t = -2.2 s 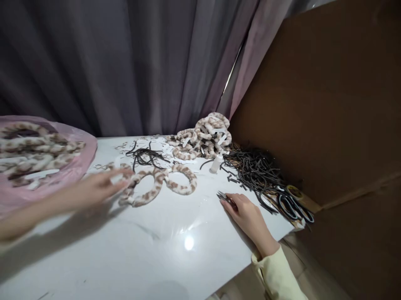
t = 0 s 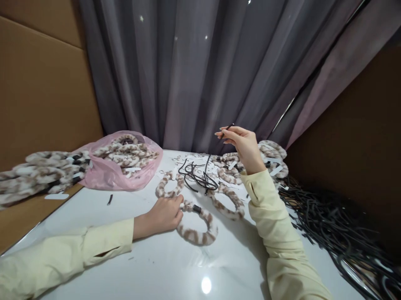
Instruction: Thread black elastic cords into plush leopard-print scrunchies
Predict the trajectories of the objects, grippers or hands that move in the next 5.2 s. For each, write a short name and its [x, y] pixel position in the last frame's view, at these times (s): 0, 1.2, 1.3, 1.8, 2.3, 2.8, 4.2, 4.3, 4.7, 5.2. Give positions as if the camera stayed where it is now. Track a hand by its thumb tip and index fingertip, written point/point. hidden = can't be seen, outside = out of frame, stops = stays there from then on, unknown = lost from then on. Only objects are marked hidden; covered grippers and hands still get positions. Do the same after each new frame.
plush leopard-print scrunchie: [196, 224] [179, 206] [178, 203] [178, 210] [183, 221] [184, 216] [183, 240] [183, 240] [183, 240] [184, 237]
black elastic cord: [212, 152] [226, 184] [226, 193] [227, 197] [225, 201] [213, 199] [208, 208] [208, 208] [208, 208] [205, 205]
left hand: [178, 210]/[180, 207] [194, 185]/[189, 194] [195, 188]/[193, 195] [195, 193]/[194, 193] [197, 197]/[198, 198] [198, 188]/[196, 193] [202, 213]/[202, 211] [201, 211]/[202, 211] [203, 213]/[201, 210] [199, 213]/[201, 203]
right hand: [224, 130]/[221, 130] [205, 175]/[204, 178] [206, 185]/[200, 186] [210, 190]/[207, 196] [202, 196]/[200, 200] [198, 194]/[196, 195] [204, 212]/[200, 216] [204, 211]/[200, 217] [205, 211]/[201, 217] [206, 207]/[202, 212]

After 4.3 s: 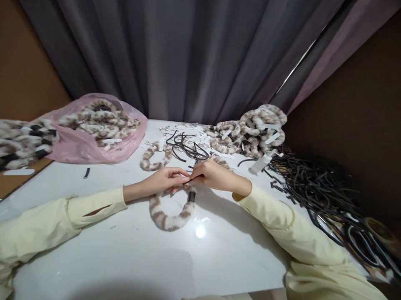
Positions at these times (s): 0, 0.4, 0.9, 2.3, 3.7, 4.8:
plush leopard-print scrunchie: [172, 207] [171, 207] [173, 204] [174, 194] [179, 187] [180, 212]
black elastic cord: [197, 177] [196, 176] [194, 174] [191, 164] [180, 177] [200, 193]
left hand: [189, 180]/[191, 180] [190, 181]/[190, 179] [187, 182]/[190, 172] [180, 169]/[175, 172] [177, 174]/[173, 182] [179, 187]/[190, 182]
right hand: [192, 180]/[188, 186] [193, 179]/[190, 185] [195, 175]/[190, 181] [190, 186]/[182, 183] [186, 183]/[189, 186] [190, 172]/[188, 176]

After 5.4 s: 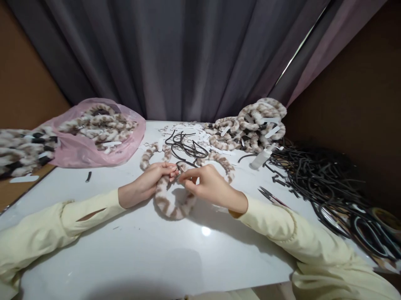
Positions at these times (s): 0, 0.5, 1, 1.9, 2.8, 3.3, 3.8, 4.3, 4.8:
plush leopard-print scrunchie: [175, 197] [183, 191] [183, 198] [183, 195] [181, 200] [179, 197] [182, 201] [182, 203] [179, 206]
black elastic cord: [182, 166] [183, 169] [182, 164] [180, 167] [195, 182] [205, 156] [190, 164] [184, 162] [188, 171]
left hand: [179, 173]/[175, 172] [181, 171]/[179, 172] [185, 170]/[179, 177] [180, 181]/[179, 181] [184, 171]/[184, 170] [183, 171]/[185, 169] [183, 175]/[186, 174] [184, 174]/[186, 176] [185, 177]/[188, 178]
right hand: [188, 180]/[178, 184] [185, 171]/[181, 164] [184, 174]/[178, 177] [191, 171]/[177, 163] [185, 177]/[181, 172] [217, 132]/[215, 137] [190, 170]/[176, 172] [187, 175]/[187, 175] [187, 169]/[188, 172]

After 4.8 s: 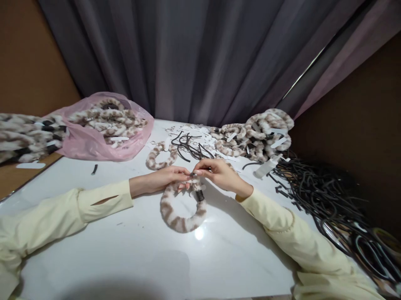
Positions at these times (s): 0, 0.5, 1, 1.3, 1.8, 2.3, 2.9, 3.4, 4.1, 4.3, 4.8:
plush leopard-print scrunchie: [184, 208] [184, 206] [186, 203] [185, 203] [186, 201] [185, 201] [185, 202] [187, 206] [182, 189] [183, 180] [190, 184]
black elastic cord: [195, 173] [196, 174] [198, 172] [199, 173] [201, 173] [201, 172] [194, 172] [194, 178] [189, 178] [192, 182] [188, 180]
left hand: [192, 179]/[194, 180] [192, 178]/[195, 186] [192, 170]/[195, 183] [193, 180]/[194, 183] [194, 174]/[194, 183] [194, 177]/[193, 181] [191, 179]/[193, 168] [189, 185]/[194, 182] [182, 173]/[184, 168] [182, 172]/[184, 167] [183, 176]/[186, 177]
right hand: [195, 171]/[195, 174] [193, 174]/[194, 177] [193, 173]/[195, 175] [194, 172]/[194, 175] [195, 170]/[195, 173] [193, 170]/[194, 173] [201, 166]/[194, 168] [194, 173]/[188, 176] [198, 186]/[183, 171] [194, 186]/[185, 166] [188, 183]/[196, 194]

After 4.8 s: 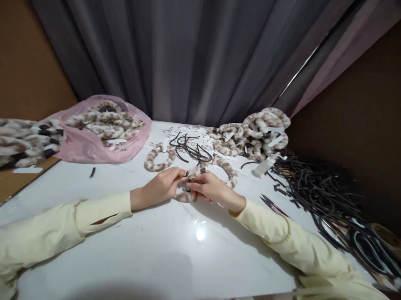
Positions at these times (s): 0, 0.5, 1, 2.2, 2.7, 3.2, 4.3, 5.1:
plush leopard-print scrunchie: [189, 185] [189, 188] [197, 203] [183, 192] [187, 187] [189, 181] [184, 215] [189, 194]
black elastic cord: [186, 181] [188, 182] [193, 188] [186, 173] [188, 176] [189, 177] [198, 192] [199, 174]
left hand: [181, 177]/[185, 177] [182, 184]/[179, 188] [185, 196]/[188, 199] [182, 178]/[182, 174] [182, 182]/[188, 177] [182, 185]/[185, 184] [185, 189]/[190, 192] [194, 173]/[194, 173]
right hand: [186, 184]/[194, 194] [187, 189]/[204, 199] [196, 180]/[201, 188] [194, 187]/[184, 171] [188, 182]/[196, 194] [194, 185]/[202, 194] [189, 180]/[192, 189] [201, 178]/[198, 170]

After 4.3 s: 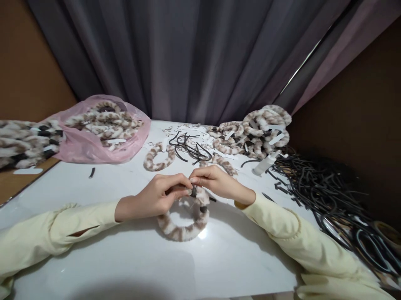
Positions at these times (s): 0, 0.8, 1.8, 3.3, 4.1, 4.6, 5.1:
plush leopard-print scrunchie: [184, 215] [189, 194] [191, 190] [201, 191] [203, 194] [205, 189] [209, 203]
black elastic cord: [197, 191] [198, 173] [203, 169] [201, 179] [205, 181] [204, 182] [209, 181]
left hand: [184, 189]/[189, 191] [193, 172]/[193, 172] [197, 169]/[195, 170] [203, 172]/[197, 177] [204, 179]/[201, 186] [204, 176]/[199, 183] [209, 183]/[200, 190]
right hand: [188, 180]/[191, 188] [200, 177]/[197, 170] [210, 180]/[207, 174] [210, 195]/[204, 190] [206, 190]/[206, 201] [211, 185]/[207, 190] [215, 176]/[212, 182]

